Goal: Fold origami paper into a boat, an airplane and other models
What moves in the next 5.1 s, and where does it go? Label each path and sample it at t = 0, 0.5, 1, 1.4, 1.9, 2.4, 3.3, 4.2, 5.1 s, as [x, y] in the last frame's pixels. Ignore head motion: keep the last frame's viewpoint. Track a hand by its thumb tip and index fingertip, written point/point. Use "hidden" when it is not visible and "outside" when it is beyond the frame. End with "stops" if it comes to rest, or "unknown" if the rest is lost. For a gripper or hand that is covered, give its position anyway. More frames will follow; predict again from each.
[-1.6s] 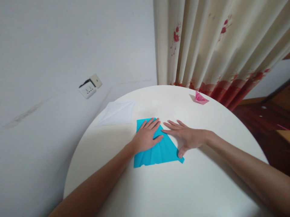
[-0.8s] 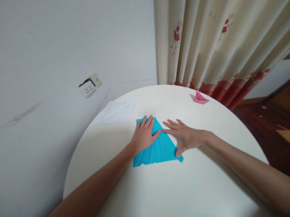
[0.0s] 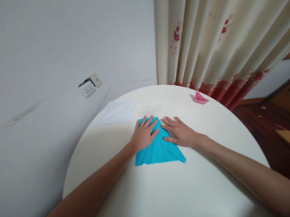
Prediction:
blue origami paper: [157, 143] [159, 145] [161, 145] [161, 144] [161, 144] [161, 146] stops
left hand: [158, 130]/[158, 120] [160, 132]/[161, 122] [155, 127]/[154, 119] [152, 125]/[149, 117] [154, 126]/[152, 114] [153, 127]/[146, 117] [157, 134]/[164, 125] [158, 134]/[164, 135] [158, 136]/[164, 136]
right hand: [164, 141]/[159, 125] [161, 139]/[160, 130] [165, 139]/[161, 129] [165, 138]/[161, 129] [166, 138]/[160, 130] [166, 140]/[160, 133] [164, 139]/[160, 122] stops

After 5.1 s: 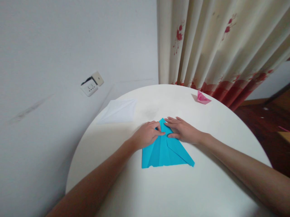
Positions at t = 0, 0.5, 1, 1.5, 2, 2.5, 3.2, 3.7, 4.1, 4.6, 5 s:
blue origami paper: [164, 146] [164, 146] [164, 146] [164, 152] [164, 153] [165, 148] [164, 141] stops
left hand: [160, 135]/[165, 136] [160, 136]/[166, 137] [161, 137]/[166, 138] [156, 130]/[164, 128] [158, 131]/[162, 123] [157, 128]/[160, 121] [162, 132]/[165, 126] [167, 139]/[165, 124] [165, 138]/[160, 121] [165, 135]/[159, 121] [167, 139]/[164, 124]
right hand: [167, 138]/[162, 124] [167, 138]/[162, 125] [167, 137]/[161, 130] [167, 140]/[160, 134] [167, 139]/[160, 132] [167, 137]/[161, 130] [167, 133]/[162, 125] stops

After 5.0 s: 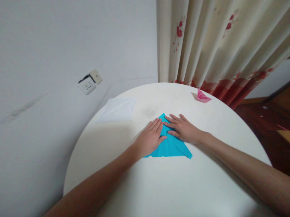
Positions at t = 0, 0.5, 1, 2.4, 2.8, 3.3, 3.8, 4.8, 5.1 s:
blue origami paper: [164, 139] [163, 139] [164, 139] [166, 139] [167, 140] [167, 142] [168, 145] [168, 144] [170, 147]
left hand: [167, 138]/[164, 123] [162, 131]/[158, 119] [157, 126]/[157, 119] [162, 124]/[165, 122] [164, 132]/[166, 122] [163, 131]/[166, 125] [162, 132]/[165, 122] [167, 144]/[166, 122] [158, 128]/[161, 120]

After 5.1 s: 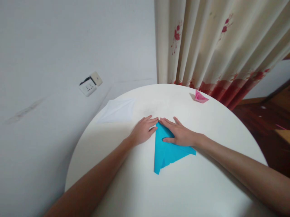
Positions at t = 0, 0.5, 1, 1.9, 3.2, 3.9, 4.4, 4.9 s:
blue origami paper: [169, 146] [169, 146] [168, 146] [168, 145] [173, 120] [167, 117] [176, 122] [175, 121]
left hand: [157, 127]/[160, 120] [156, 127]/[158, 120] [159, 129]/[161, 122] [161, 131]/[159, 118] [166, 139]/[166, 125] [163, 134]/[158, 121] [167, 140]/[167, 125] [167, 140]/[165, 124]
right hand: [163, 142]/[159, 119] [163, 142]/[159, 119] [162, 142]/[158, 120] [163, 138]/[162, 135] [171, 124]/[164, 119] [171, 125]/[182, 115] [165, 130]/[161, 118] [165, 128]/[164, 118]

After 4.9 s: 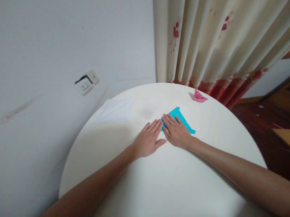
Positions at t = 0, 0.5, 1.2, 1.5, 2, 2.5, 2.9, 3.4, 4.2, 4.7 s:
left hand: [166, 141]/[164, 124] [161, 134]/[155, 120] [153, 124]/[145, 112] [164, 137]/[166, 125] unknown
right hand: [163, 128]/[162, 118] [164, 128]/[163, 117] [164, 126]/[166, 115] [165, 126]/[165, 115] [165, 126]/[164, 116] [165, 126]/[164, 116] [165, 127]/[164, 116] [165, 127]/[163, 117] [164, 129]/[161, 119] [164, 133]/[163, 125]

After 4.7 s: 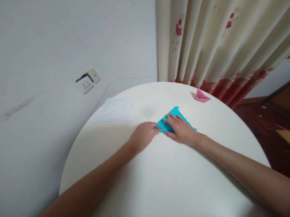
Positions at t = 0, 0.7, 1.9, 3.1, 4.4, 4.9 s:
left hand: [158, 133]/[160, 131] [153, 130]/[163, 126] [156, 124]/[161, 122] [164, 137]/[163, 122] stops
right hand: [165, 133]/[164, 125] [178, 130]/[164, 124] [160, 136]/[161, 121] [170, 117]/[169, 106] [169, 118]/[172, 107] [160, 131]/[161, 117]

